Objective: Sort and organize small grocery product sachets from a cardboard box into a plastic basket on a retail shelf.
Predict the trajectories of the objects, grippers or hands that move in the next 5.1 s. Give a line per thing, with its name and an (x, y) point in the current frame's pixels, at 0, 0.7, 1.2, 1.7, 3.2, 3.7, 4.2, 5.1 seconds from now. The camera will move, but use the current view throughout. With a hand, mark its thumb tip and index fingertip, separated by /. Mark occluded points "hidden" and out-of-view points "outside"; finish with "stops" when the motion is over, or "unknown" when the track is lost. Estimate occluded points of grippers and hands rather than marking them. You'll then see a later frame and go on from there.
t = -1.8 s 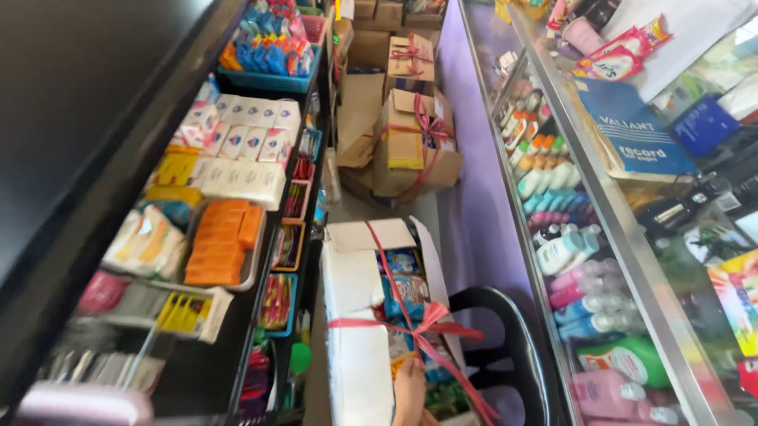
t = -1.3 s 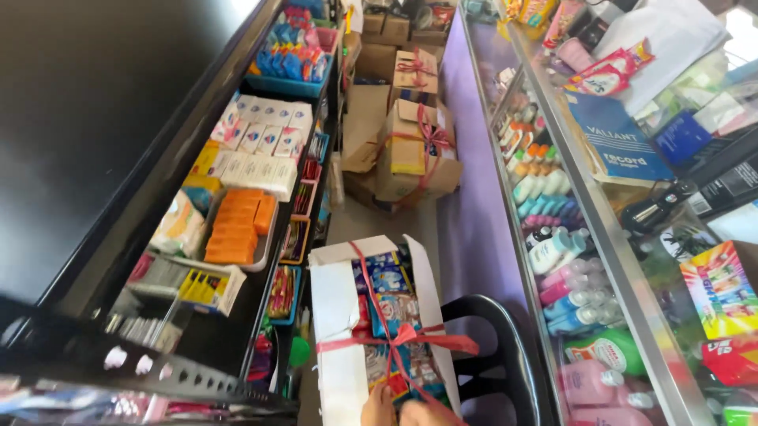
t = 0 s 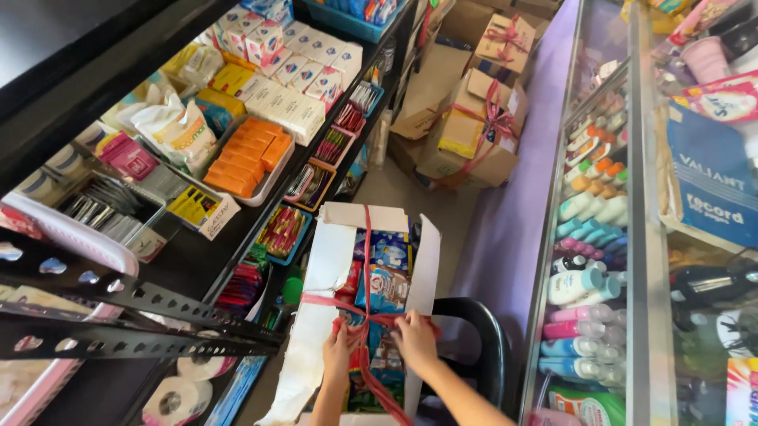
red plastic twine: (367, 319) (372, 317) (381, 317) (378, 325) (364, 339) (376, 335) (380, 327) (375, 327)
left hand: (342, 323)/(353, 325) (343, 314)/(354, 318) (364, 348)/(360, 338) (371, 396)/(365, 384) (359, 350)/(354, 350) unknown
right hand: (393, 335)/(398, 319) (354, 350)/(362, 350) (387, 337)/(380, 343) (385, 354)/(380, 357) unknown

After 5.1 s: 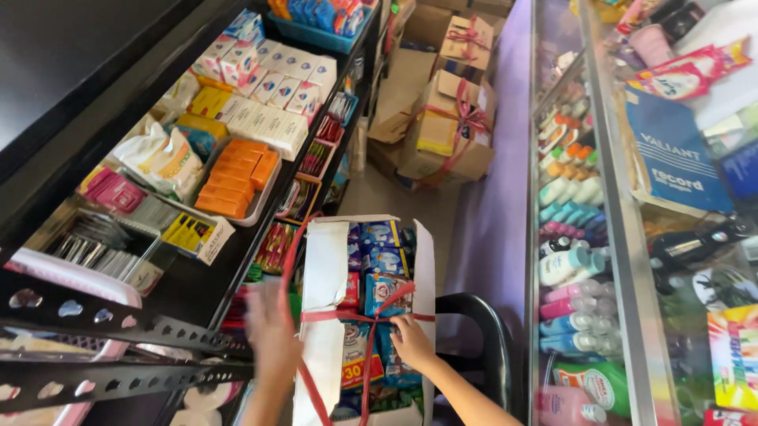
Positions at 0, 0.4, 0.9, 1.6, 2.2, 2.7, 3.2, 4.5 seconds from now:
white cardboard box of groceries: (365, 322) (365, 322) (365, 322) (367, 327) (360, 336) (347, 374) (334, 417) outside
red plastic twine: (374, 319) (373, 320) (298, 339) (295, 347) stops
black plastic chair: (480, 343) (480, 343) (480, 343) (480, 343) outside outside outside outside
left hand: (313, 320)/(285, 288) (383, 348)/(377, 345) unknown
right hand: (390, 334)/(391, 322) (386, 335)/(382, 319) (414, 375)/(423, 366) (445, 386)/(461, 379) (430, 423)/outside outside outside outside

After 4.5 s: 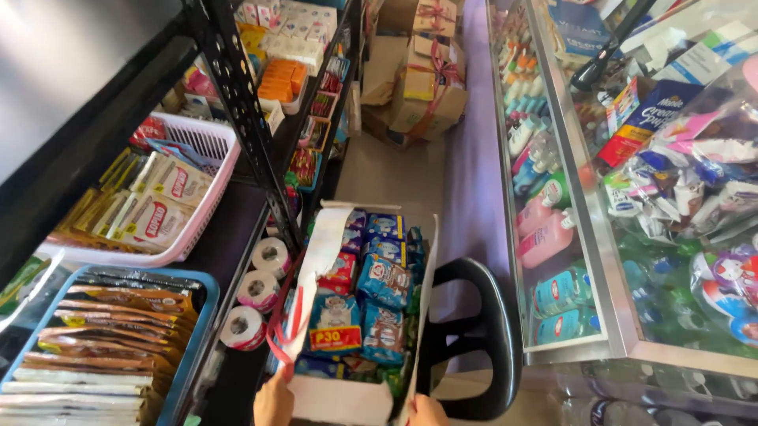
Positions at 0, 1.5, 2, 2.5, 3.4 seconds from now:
white cardboard box of groceries: (358, 310) (347, 339) (344, 338) (341, 291) (314, 269)
black plastic chair: (474, 337) (463, 299) stops
left hand: (285, 390)/(289, 367) (330, 415)/(320, 419) unknown
right hand: (409, 401)/(415, 401) (428, 393)/(425, 379) (366, 299)/(363, 303) (304, 258)/(295, 251) (411, 270)/(409, 258)

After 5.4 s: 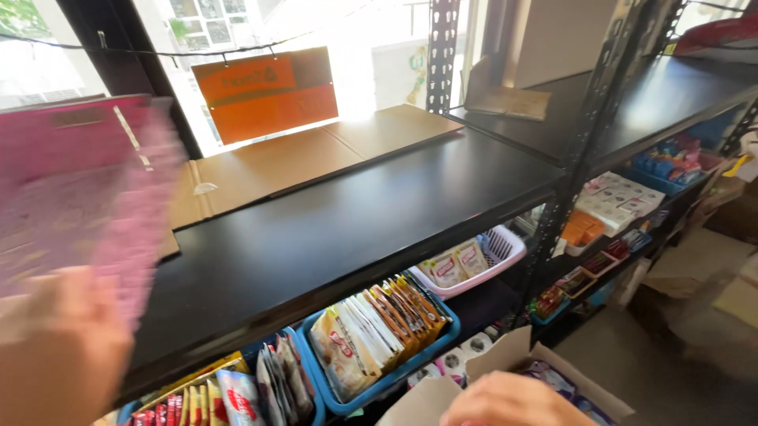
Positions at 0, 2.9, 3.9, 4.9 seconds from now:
pink plastic basket with cutout pattern: (77, 201) (558, 328) (395, 223) (395, 223)
left hand: (171, 282)/(169, 269) (463, 419)/(438, 372) (474, 417)/(467, 394) outside
right hand: outside/(457, 422) outside (557, 354)/(542, 349) outside

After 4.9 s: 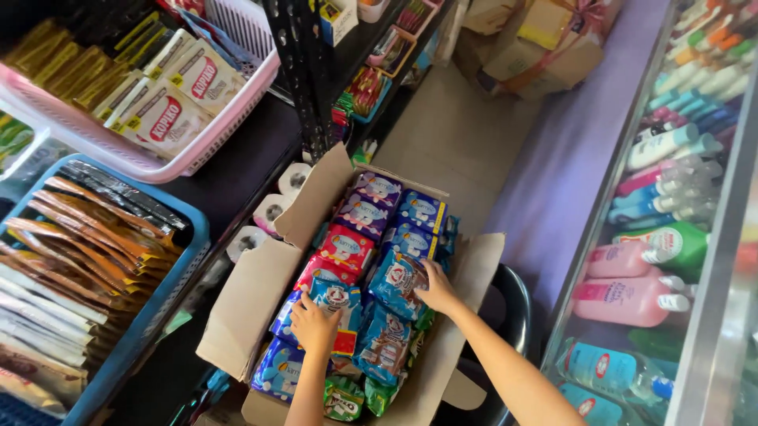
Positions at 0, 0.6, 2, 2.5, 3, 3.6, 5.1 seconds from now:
teal and brown choco milk sachet pack: (399, 284) (401, 294) (443, 314) (431, 259) hidden outside hidden
teal and brown choco milk sachet pack: (384, 343) (384, 343) (398, 345) outside hidden hidden hidden
teal milk sachet pack with P30 label: (336, 314) (345, 326) (318, 349) stops
left hand: (340, 311)/(299, 292) (346, 318)/(325, 302) (409, 354)/(382, 320) unknown
right hand: (415, 288)/(424, 261) (407, 294)/(411, 262) (470, 318)/(463, 309) (505, 266)/(505, 251) unknown

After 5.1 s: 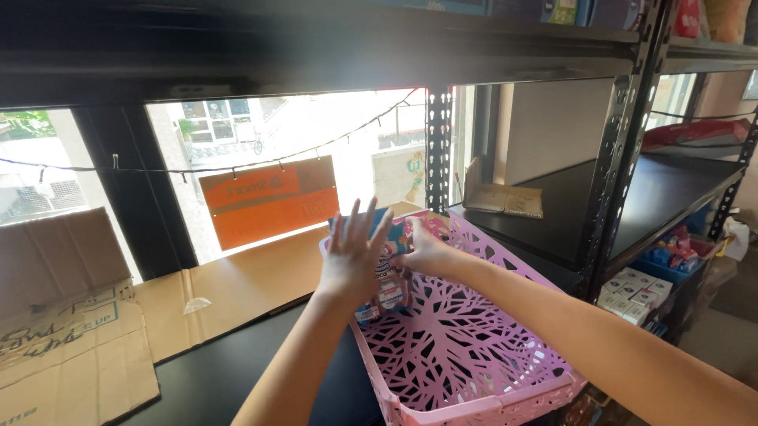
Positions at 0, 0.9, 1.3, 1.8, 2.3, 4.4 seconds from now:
right hand: (392, 261)/(405, 219) (620, 311)/(606, 317) outside outside outside outside

